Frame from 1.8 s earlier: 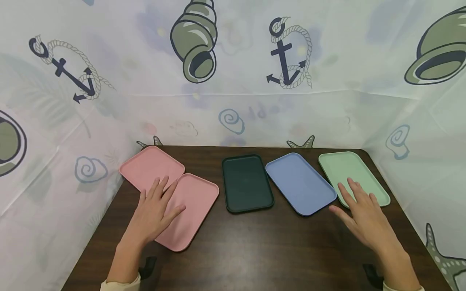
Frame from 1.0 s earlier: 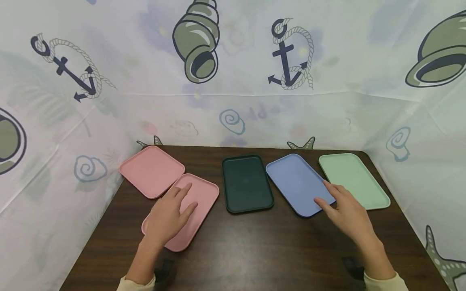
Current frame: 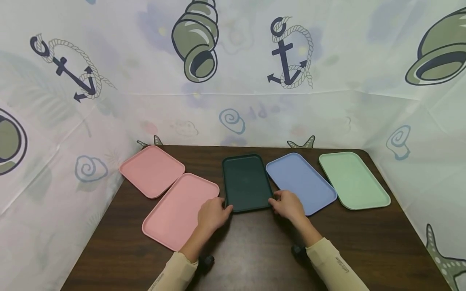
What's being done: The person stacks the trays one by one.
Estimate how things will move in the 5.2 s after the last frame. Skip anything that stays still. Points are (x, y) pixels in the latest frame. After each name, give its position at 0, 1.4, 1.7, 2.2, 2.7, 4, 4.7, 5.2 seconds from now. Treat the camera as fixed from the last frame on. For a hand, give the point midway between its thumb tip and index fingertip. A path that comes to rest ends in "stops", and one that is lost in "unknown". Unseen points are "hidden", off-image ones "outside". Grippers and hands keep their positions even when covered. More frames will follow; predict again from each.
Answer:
left hand: (223, 205) (216, 199) (215, 200) (216, 197) (216, 196) (246, 220) (284, 210) (285, 206)
right hand: (265, 197) (260, 199) (259, 199) (259, 198) (259, 198) (314, 196) (327, 192) (326, 194)

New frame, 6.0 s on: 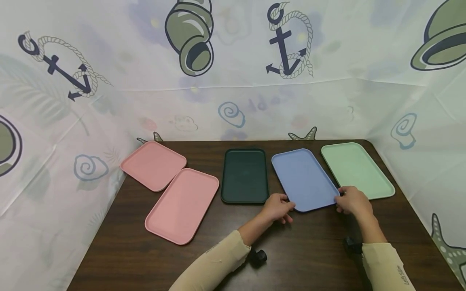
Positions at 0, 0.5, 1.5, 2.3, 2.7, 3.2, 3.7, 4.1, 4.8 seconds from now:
blue tray: (305, 179) (306, 181) (303, 164) (262, 159) (250, 164) (245, 169) stops
left hand: (284, 200) (282, 197) (270, 181) (230, 177) (219, 182) (214, 185) (213, 192) (215, 191) (215, 187)
right hand: (332, 195) (331, 200) (325, 190) (283, 182) (269, 186) (262, 191) stops

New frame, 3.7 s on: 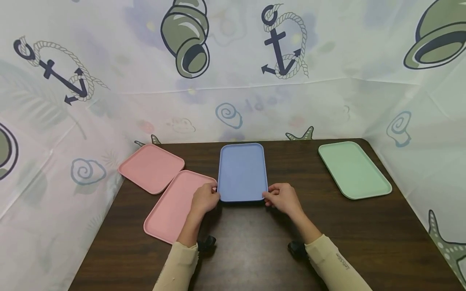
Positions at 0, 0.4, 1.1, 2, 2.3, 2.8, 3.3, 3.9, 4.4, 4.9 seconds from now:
left hand: (211, 193) (213, 192) (213, 189) (214, 191) (214, 191) (210, 195) (178, 203) (137, 214) (142, 217) (142, 219)
right hand: (258, 193) (258, 194) (258, 193) (258, 194) (258, 194) (260, 192) (241, 200) (201, 227) (193, 228) (193, 225)

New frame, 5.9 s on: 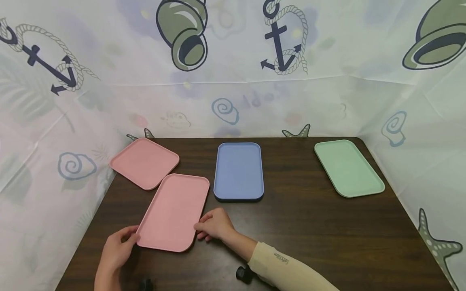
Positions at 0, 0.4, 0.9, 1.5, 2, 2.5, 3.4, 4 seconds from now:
pink tray: (174, 212) (172, 206) (187, 186) (219, 170) (232, 167) (238, 165) (239, 169) (239, 169)
left hand: (133, 230) (133, 230) (151, 213) (186, 195) (201, 187) (208, 186) stops
right hand: (190, 226) (193, 219) (211, 197) (240, 179) (252, 174) (256, 172) stops

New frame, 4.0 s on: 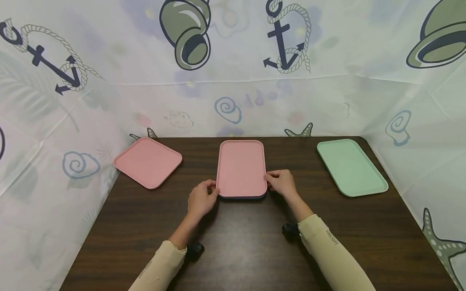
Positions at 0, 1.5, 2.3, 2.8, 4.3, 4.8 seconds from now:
left hand: (212, 186) (214, 194) (236, 210) (283, 214) (325, 204) (330, 198)
right hand: (258, 175) (259, 177) (288, 182) (331, 185) (377, 188) (373, 192)

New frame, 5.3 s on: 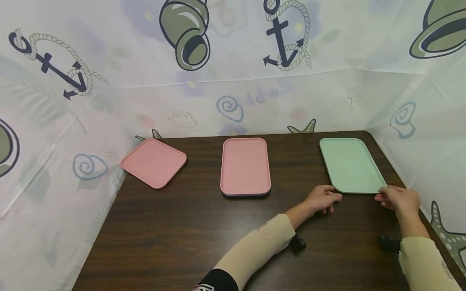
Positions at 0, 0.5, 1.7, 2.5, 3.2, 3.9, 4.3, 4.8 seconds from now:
light green tray: (352, 165) (348, 166) (335, 150) (290, 143) (253, 151) (246, 158) (246, 160) (246, 163)
left hand: (332, 191) (324, 185) (306, 174) (260, 168) (224, 177) (216, 181) stops
right hand: (373, 189) (369, 192) (363, 175) (315, 166) (278, 174) (266, 183) stops

